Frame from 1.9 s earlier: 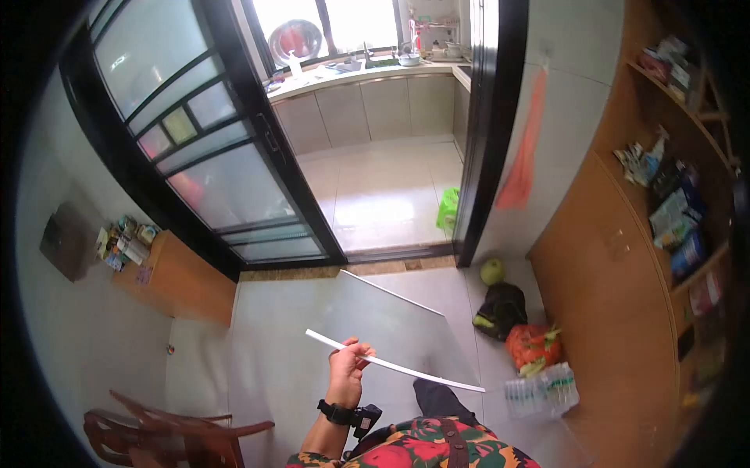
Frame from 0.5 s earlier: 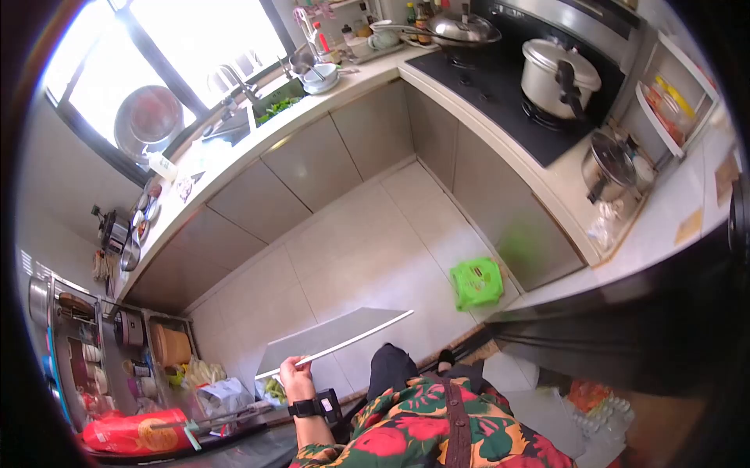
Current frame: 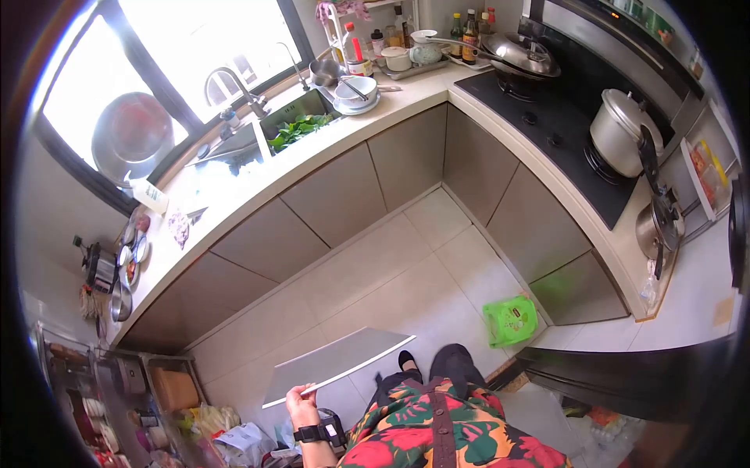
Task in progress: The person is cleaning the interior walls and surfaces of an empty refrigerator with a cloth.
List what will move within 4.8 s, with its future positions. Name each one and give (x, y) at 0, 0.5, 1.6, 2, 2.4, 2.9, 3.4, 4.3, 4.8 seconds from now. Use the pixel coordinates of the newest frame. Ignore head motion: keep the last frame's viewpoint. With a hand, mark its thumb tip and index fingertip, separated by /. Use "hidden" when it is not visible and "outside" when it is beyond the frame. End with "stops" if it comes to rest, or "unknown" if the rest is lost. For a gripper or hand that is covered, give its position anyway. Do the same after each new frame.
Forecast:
glass shelf with white trim: (334, 362) (289, 322) hidden hidden (290, 308) (235, 307) (211, 254) (186, 160) (165, 158)
clear plastic fridge drawer: hidden (470, 339) hidden hidden (403, 233) (403, 233) hidden hidden hidden
purple cleaning cloth: hidden hidden hidden hidden (428, 302) (305, 305) (282, 256) (247, 161) (212, 163)
left hand: (306, 388)/(303, 384) (258, 340)/(257, 339) unknown

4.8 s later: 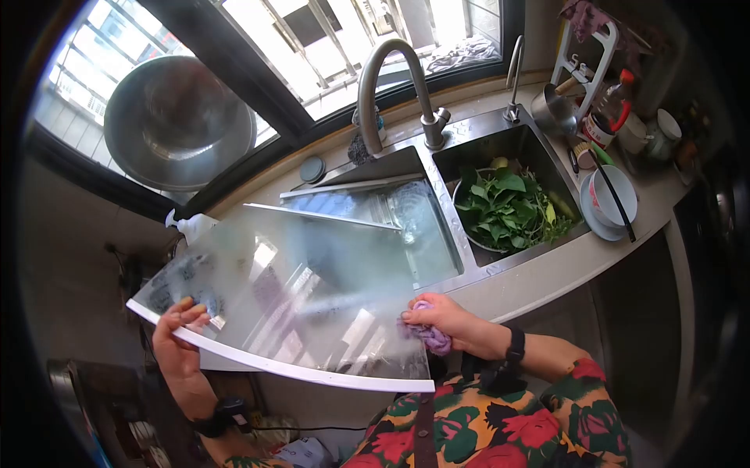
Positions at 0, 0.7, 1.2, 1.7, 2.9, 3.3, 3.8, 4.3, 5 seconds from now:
glass shelf with white trim: (299, 292) (323, 292) (293, 314) (256, 240) (300, 219) (274, 236) (291, 270) (305, 270) (334, 255)
purple cleaning cloth: (431, 336) (435, 392) (457, 320) (430, 242) (365, 225) (333, 236) (387, 229) (392, 226) (370, 245)
left hand: (175, 311)/(187, 293) (198, 257)/(212, 248) (186, 342)/(175, 297) (191, 292)/(172, 242) (247, 286)/(227, 252) (244, 326)/(218, 296) (256, 335)/(234, 310) (268, 332)/(253, 313) (281, 311)/(275, 309)
right hand: (409, 310)/(412, 307) (420, 353)/(418, 360) (439, 291)/(447, 287) (428, 228)/(431, 222) (358, 248)/(363, 223) (351, 245)/(339, 227) (394, 238)/(394, 229) (401, 235)/(400, 220) (380, 258)/(375, 237)

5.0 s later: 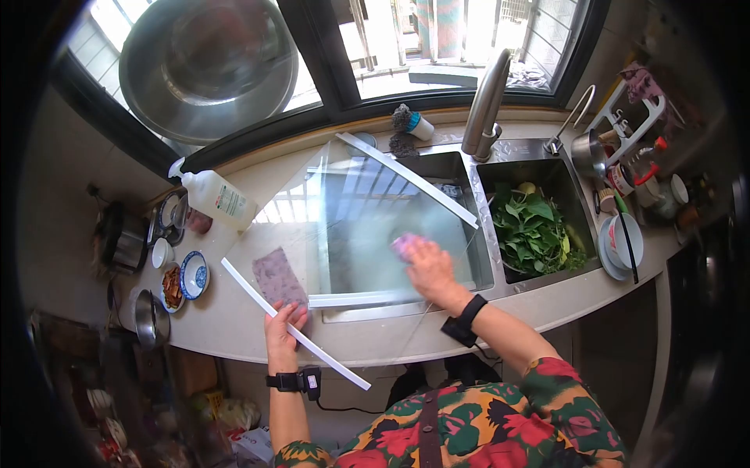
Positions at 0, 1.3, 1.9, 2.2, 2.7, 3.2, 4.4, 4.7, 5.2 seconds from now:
purple cleaning cloth: (404, 246) (436, 214) (448, 199) (451, 197) (462, 213) (454, 213) (430, 215) (434, 209) (449, 219)
steel gooseneck faucet: (487, 103) (475, 112) (483, 106) stops
left hand: (289, 303)/(279, 299) (440, 215)/(434, 211) (443, 188)/(436, 187) (435, 198)/(449, 202) (442, 196)/(454, 196) (477, 218)/(470, 205) (410, 195)/(409, 190) (410, 181)/(407, 175) (442, 200)/(448, 197)
right hand: (412, 261)/(412, 239) (487, 112)/(491, 117) (452, 199)/(446, 192) (445, 197)/(454, 195) (455, 187)/(450, 194) (448, 206)/(435, 196) (456, 207)/(450, 194) (447, 204)/(445, 202) (464, 202)/(463, 203)

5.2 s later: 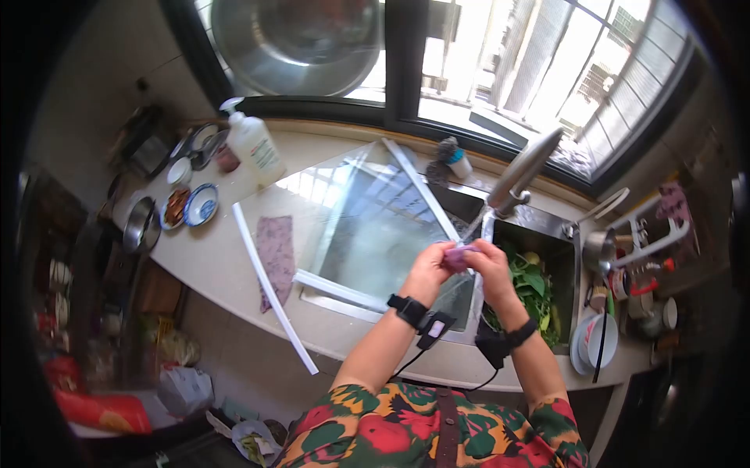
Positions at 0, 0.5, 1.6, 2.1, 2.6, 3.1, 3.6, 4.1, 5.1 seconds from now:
purple cleaning cloth: (457, 257) (470, 265) (464, 257) (461, 268) (460, 279) (441, 288) (344, 340) (279, 440) outside
steel gooseneck faucet: (524, 171) (524, 171) (524, 171) (524, 171) (524, 171) (524, 171) (535, 164) (514, 240) hidden
left hand: (459, 238)/(465, 239) (459, 232)/(472, 239) (472, 262)/(466, 248) (476, 283)/(469, 277) (465, 289)/(457, 287) (436, 271)/(441, 270) (337, 337)/(338, 322) (265, 442)/(263, 432) outside
right hand: (477, 248)/(476, 249) (473, 241)/(471, 237) (469, 230)/(459, 234) (459, 253)/(452, 241) (463, 264)/(456, 265) (530, 204)/(530, 199) (532, 169)/(525, 171) (391, 326)/(387, 321) outside

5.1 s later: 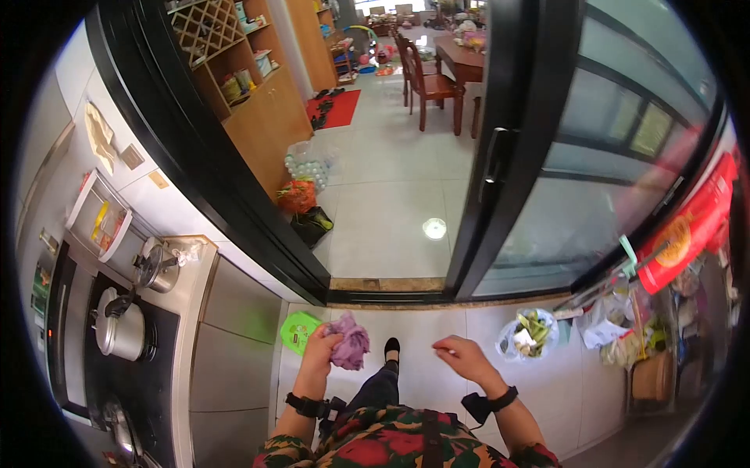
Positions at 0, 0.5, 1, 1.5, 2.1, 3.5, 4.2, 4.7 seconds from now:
purple cleaning cloth: (348, 340) (349, 216) (343, 132) (345, 93) (397, 66) (380, 37) (436, 40) (449, 30)
left hand: (342, 330)/(342, 319) (342, 204)/(342, 203) (334, 125)/(331, 128) (342, 90)/(343, 90) (330, 98)/(330, 99) (344, 57)/(344, 58) (383, 33)/(382, 34) (385, 39)/(384, 40)
right hand: (440, 347)/(438, 340) (353, 209)/(353, 202) (358, 123)/(356, 127) (344, 89)/(342, 93) (395, 64)/(394, 64) (382, 34)/(383, 36) (437, 39)/(437, 40) (449, 29)/(450, 30)

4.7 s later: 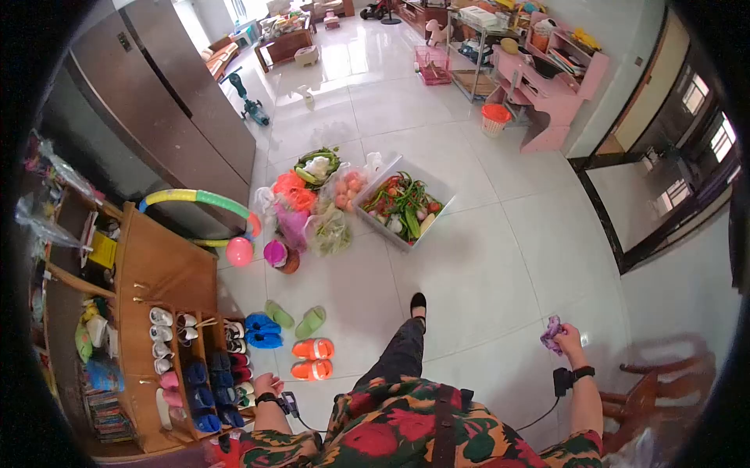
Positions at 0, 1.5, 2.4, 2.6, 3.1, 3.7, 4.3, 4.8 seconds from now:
purple cleaning cloth: (552, 335) (492, 93) (321, 57) (298, 62) (224, 76) (175, 103) (167, 100) (180, 99)
steel fridge door with stickers: (197, 94) (197, 94) (197, 94) (197, 94) (197, 94) (197, 94) (197, 94) (177, 70)
left hand: (266, 368)/(267, 367) (384, 152)/(383, 157) (379, 117)/(382, 120) (324, 123)/(327, 125) (223, 83)/(221, 86) (181, 100)/(176, 102) (171, 98)/(168, 101) (186, 92)/(185, 96)
right hand: (554, 338)/(554, 332) (491, 89)/(487, 90) (316, 55)/(316, 57) (291, 65)/(291, 65) (226, 68)/(218, 70) (209, 66)/(206, 67) (198, 69)/(194, 70) (209, 71)/(205, 73)

